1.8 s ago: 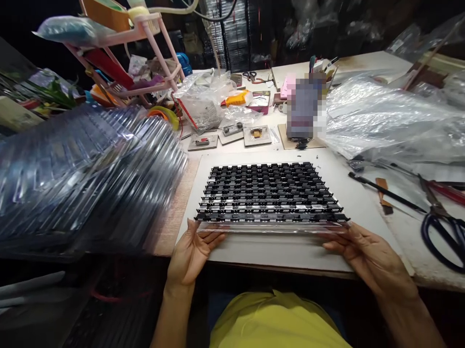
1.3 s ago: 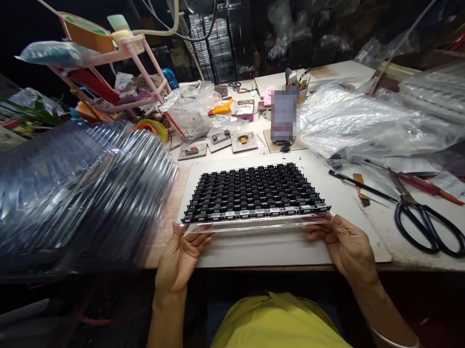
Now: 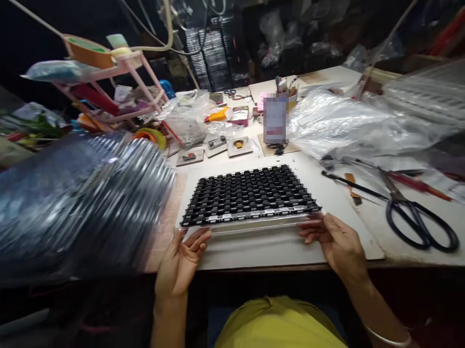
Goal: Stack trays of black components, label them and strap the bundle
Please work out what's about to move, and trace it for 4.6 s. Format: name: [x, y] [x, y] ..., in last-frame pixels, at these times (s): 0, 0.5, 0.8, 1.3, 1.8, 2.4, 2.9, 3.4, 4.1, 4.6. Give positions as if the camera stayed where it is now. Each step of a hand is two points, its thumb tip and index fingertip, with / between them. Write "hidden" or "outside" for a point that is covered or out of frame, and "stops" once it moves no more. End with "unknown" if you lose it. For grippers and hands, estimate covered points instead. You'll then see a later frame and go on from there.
clear tray of black components: [248, 198] [254, 203] [242, 220] [239, 223] [238, 223] [248, 220] [249, 216] [245, 208] [243, 211] [245, 211]
left hand: [182, 232]/[190, 231] [180, 228]/[190, 224] [173, 229]/[184, 217] [207, 261]/[200, 239] [223, 187]/[220, 176] [175, 225]/[174, 213] [183, 207]/[185, 199] [167, 209]/[168, 195] [170, 207]/[170, 194] [173, 207]/[173, 194]
right hand: [324, 215]/[312, 219] [321, 230]/[311, 235] [272, 286]/[266, 300] [291, 202]/[284, 194] [226, 322]/[211, 289] [317, 212]/[309, 203] [295, 191]/[290, 185] [321, 184]/[306, 179] [324, 182]/[308, 179] [325, 183]/[309, 179]

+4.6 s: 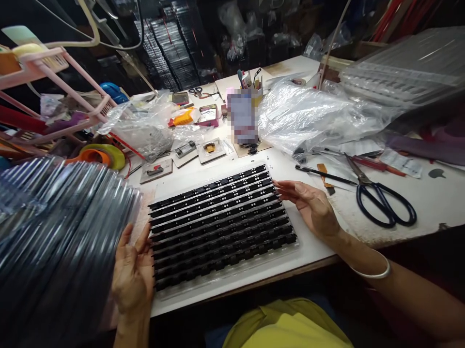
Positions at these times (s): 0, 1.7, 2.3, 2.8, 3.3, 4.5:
clear tray of black components: [219, 230] [230, 233] [230, 233] [230, 233] [230, 233] [230, 242]
clear ribbed plastic lid: [25, 208] outside [219, 231] [228, 232] [226, 228] [230, 239]
left hand: [131, 243]/[131, 227] outside/[21, 210] [134, 288]/[147, 260] [153, 253]/[156, 235] [177, 239]/[167, 223] [152, 237]/[157, 255]

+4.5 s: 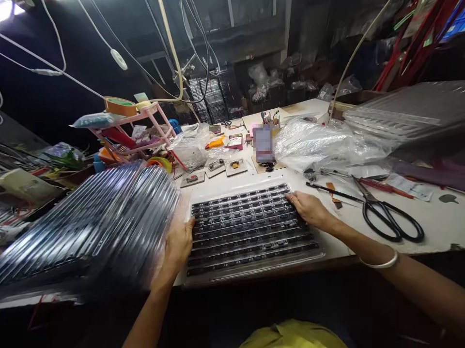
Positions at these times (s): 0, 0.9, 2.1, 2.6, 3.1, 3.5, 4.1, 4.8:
clear ribbed plastic lid: [248, 227] [249, 227] [250, 230] [244, 197] [293, 141] [267, 148] [264, 141] [247, 224]
left hand: [194, 217]/[194, 232] [212, 229]/[204, 216] [196, 247]/[199, 231] [163, 242]/[175, 233] [189, 234]/[194, 229] [240, 184]/[240, 182] [250, 182]/[247, 179] [191, 245]/[196, 243]
right hand: [285, 191]/[291, 203] [271, 207]/[268, 208] [288, 211]/[289, 201] [309, 194]/[306, 177] [329, 198]/[325, 176] [282, 189]/[270, 172] [276, 178]/[279, 174] [303, 236]/[298, 212]

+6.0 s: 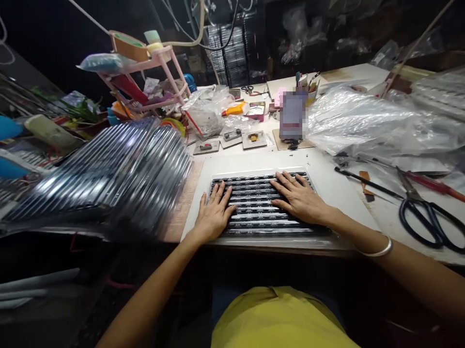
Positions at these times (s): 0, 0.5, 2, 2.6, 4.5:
clear tray of black components: [265, 205] [264, 213] [261, 205] [262, 207] [250, 211]
clear ribbed plastic lid: [265, 203] [264, 212] [261, 203] [262, 205] [250, 210]
left hand: [233, 205]/[230, 187] [204, 225]/[210, 208] [211, 186]/[207, 195] [247, 199]/[235, 176] [218, 189]/[216, 178]
right hand: [272, 201]/[270, 180] [321, 210]/[303, 196] [297, 177]/[307, 188] [252, 202]/[248, 176] [305, 216]/[297, 201]

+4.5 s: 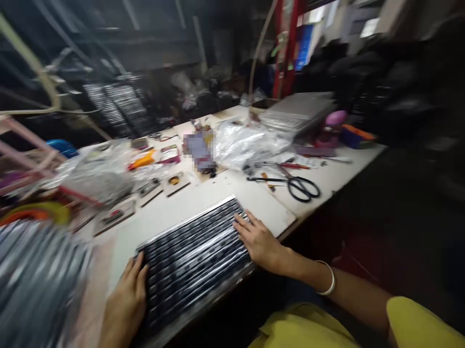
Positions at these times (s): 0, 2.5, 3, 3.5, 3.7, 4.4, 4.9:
clear tray of black components: [195, 266] [342, 248] [340, 254] [342, 251] stops
clear ribbed plastic lid: [195, 264] [342, 247] [340, 253] [343, 250] stops
thin yellow strap: hidden [380, 285] [380, 285] [380, 285] [374, 285] [392, 272] [393, 269]
left hand: [146, 266]/[143, 252] [337, 258]/[338, 279] unknown

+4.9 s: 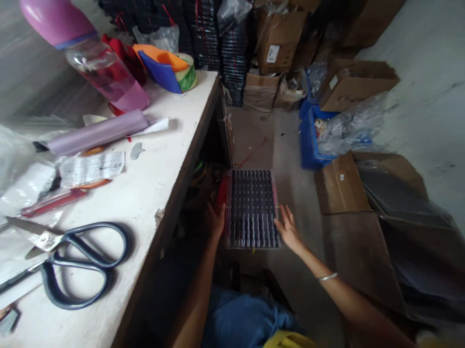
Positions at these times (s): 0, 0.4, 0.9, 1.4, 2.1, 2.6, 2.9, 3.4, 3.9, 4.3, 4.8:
left hand: [227, 206]/[217, 200] [230, 213]/[223, 205] [227, 215]/[220, 208] [226, 215]/[218, 208] unknown
right hand: [277, 218]/[281, 205] [260, 239]/[273, 224] [259, 238]/[270, 221] [265, 238]/[273, 222] unknown

